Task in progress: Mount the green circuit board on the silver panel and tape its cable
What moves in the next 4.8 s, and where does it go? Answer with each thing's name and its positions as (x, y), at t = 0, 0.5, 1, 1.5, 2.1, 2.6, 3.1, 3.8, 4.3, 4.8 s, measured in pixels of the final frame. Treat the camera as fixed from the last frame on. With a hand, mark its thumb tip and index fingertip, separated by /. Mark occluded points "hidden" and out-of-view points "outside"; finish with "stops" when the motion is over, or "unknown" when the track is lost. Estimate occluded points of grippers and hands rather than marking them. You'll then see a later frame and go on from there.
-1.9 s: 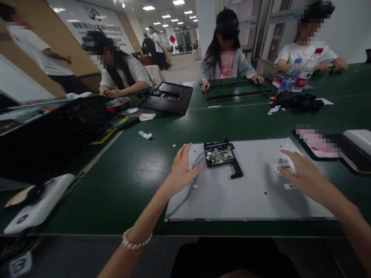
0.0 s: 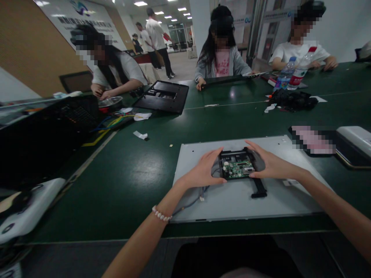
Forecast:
green circuit board in black bracket: (238, 167) (238, 165) (236, 165) (232, 170) (231, 170) (231, 167) (230, 165) (231, 164) (234, 163) (245, 161)
short white tape piece: hidden hidden hidden hidden hidden (143, 138) (143, 138) hidden hidden (241, 148)
left hand: (226, 183)/(225, 147) (227, 184)/(224, 149) (223, 185)/(222, 150) (221, 187)/(218, 152) (150, 137)/(151, 133) (139, 141)/(143, 140) (143, 142)/(144, 141) (146, 135)/(146, 136) (208, 142)/(210, 142) (235, 149)/(236, 148)
right hand: (251, 176)/(246, 140) (254, 177)/(248, 144) (249, 178)/(243, 145) (248, 178)/(243, 149) (248, 174)/(245, 147) stops

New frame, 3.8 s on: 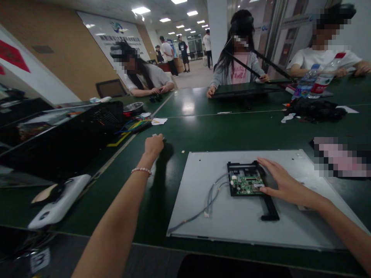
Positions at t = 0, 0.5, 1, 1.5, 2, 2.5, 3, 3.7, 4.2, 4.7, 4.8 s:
long white tape strip: (157, 138) (159, 138) (159, 138) (159, 138) (159, 138) (159, 138) (159, 138) (156, 136) (157, 139) (159, 120) (166, 117)
left hand: (162, 139)/(162, 140) (221, 151)/(222, 151) (249, 160)/(250, 159) (252, 163)/(252, 162) (249, 161)/(253, 163) (251, 162)/(251, 164) (244, 152)/(242, 150) (163, 146)/(163, 140) (157, 145)/(157, 144) (154, 118)/(154, 114) (161, 114)/(162, 112)

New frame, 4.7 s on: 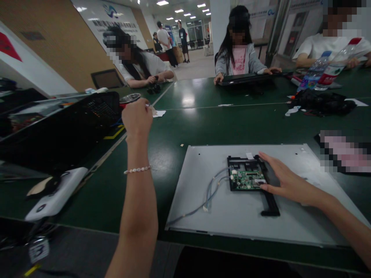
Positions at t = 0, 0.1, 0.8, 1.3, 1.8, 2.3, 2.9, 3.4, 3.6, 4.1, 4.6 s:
long white tape strip: (153, 110) (160, 107) (209, 181) (213, 182) (213, 182) (212, 183) (214, 186) stops
left hand: (148, 108)/(148, 104) (155, 104)/(157, 102) (216, 194)/(223, 194) (219, 193)/(220, 186) (215, 192)/(216, 183) (215, 193)/(215, 184) (212, 193)/(214, 184) (208, 193)/(210, 184) (200, 194)/(199, 183) (185, 204)/(177, 190) (188, 203)/(180, 188)
right hand: (262, 185)/(260, 154) (262, 185)/(260, 154) (261, 189)/(258, 157) (262, 188)/(259, 157) (264, 184)/(261, 155) (266, 182)/(263, 154) (282, 163)/(284, 140) (297, 156)/(308, 140) (299, 157)/(309, 140) stops

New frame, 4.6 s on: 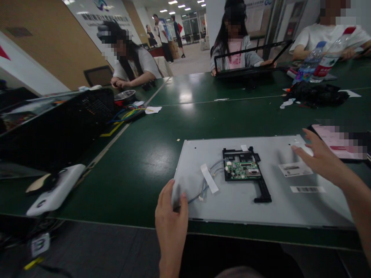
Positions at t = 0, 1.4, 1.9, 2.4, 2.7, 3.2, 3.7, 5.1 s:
silver display panel: (249, 176) (238, 172) (228, 170) (212, 173) (207, 173) (189, 171) (174, 168) (154, 163)
green circuit board in black bracket: (242, 168) (229, 165) (217, 163) (201, 165) (196, 164) (179, 163) (166, 160) (145, 156)
long white tape strip: (209, 178) (198, 175) (187, 174) (169, 174) (164, 172) (147, 171) (134, 169) (115, 164)
short white tape piece: (244, 148) (233, 145) (224, 144) (209, 146) (205, 146) (189, 146) (177, 144) (158, 141)
left hand: (183, 194)/(175, 180) (188, 210)/(173, 185) (171, 206)/(160, 185) (195, 220)/(196, 200) (197, 214)/(193, 195) (176, 205)/(168, 189) (162, 196)/(152, 185) (136, 190)/(132, 179)
right hand: (292, 147)/(303, 130) (301, 143)/(301, 132) (288, 150)/(285, 136) (262, 182)/(255, 159) (252, 184)/(246, 161) (231, 179)/(227, 160) (212, 175)/(210, 158) (182, 181)/(181, 164)

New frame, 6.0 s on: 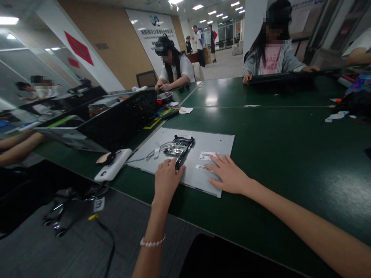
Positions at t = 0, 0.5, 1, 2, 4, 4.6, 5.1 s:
silver display panel: (186, 157) (187, 156) (187, 156) (187, 156) (185, 160) (193, 163) (203, 167)
green circuit board in black bracket: (179, 148) (177, 140) (176, 138) (176, 138) (174, 141) (180, 143) (188, 147)
long white tape strip: (157, 152) (182, 125) stops
short white tape piece: (190, 137) (186, 129) (184, 127) (183, 128) hidden hidden hidden
left hand: (181, 166)/(176, 161) (182, 150)/(180, 150) (183, 147)/(180, 147) (160, 123)/(161, 124) unknown
right hand: (209, 181)/(206, 167) (209, 181)/(205, 167) (209, 181)/(205, 167) (209, 180)/(205, 167) (221, 160)/(226, 148) (235, 163)/(231, 155) (251, 167)/(249, 170)

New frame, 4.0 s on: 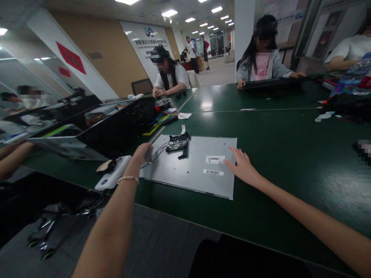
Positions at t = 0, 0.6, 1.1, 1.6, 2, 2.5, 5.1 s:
silver display panel: (190, 161) (197, 165) (207, 168) (221, 171) (231, 175) (255, 183) (282, 186)
green circuit board in black bracket: (178, 144) (182, 147) (191, 150) (201, 151) (208, 152) (227, 156) (249, 158)
right hand: (225, 160)/(228, 149) (239, 162)/(233, 154) (254, 164)/(252, 168) (272, 166)/(274, 170) (286, 168)/(288, 172) (322, 174)/(324, 178) unknown

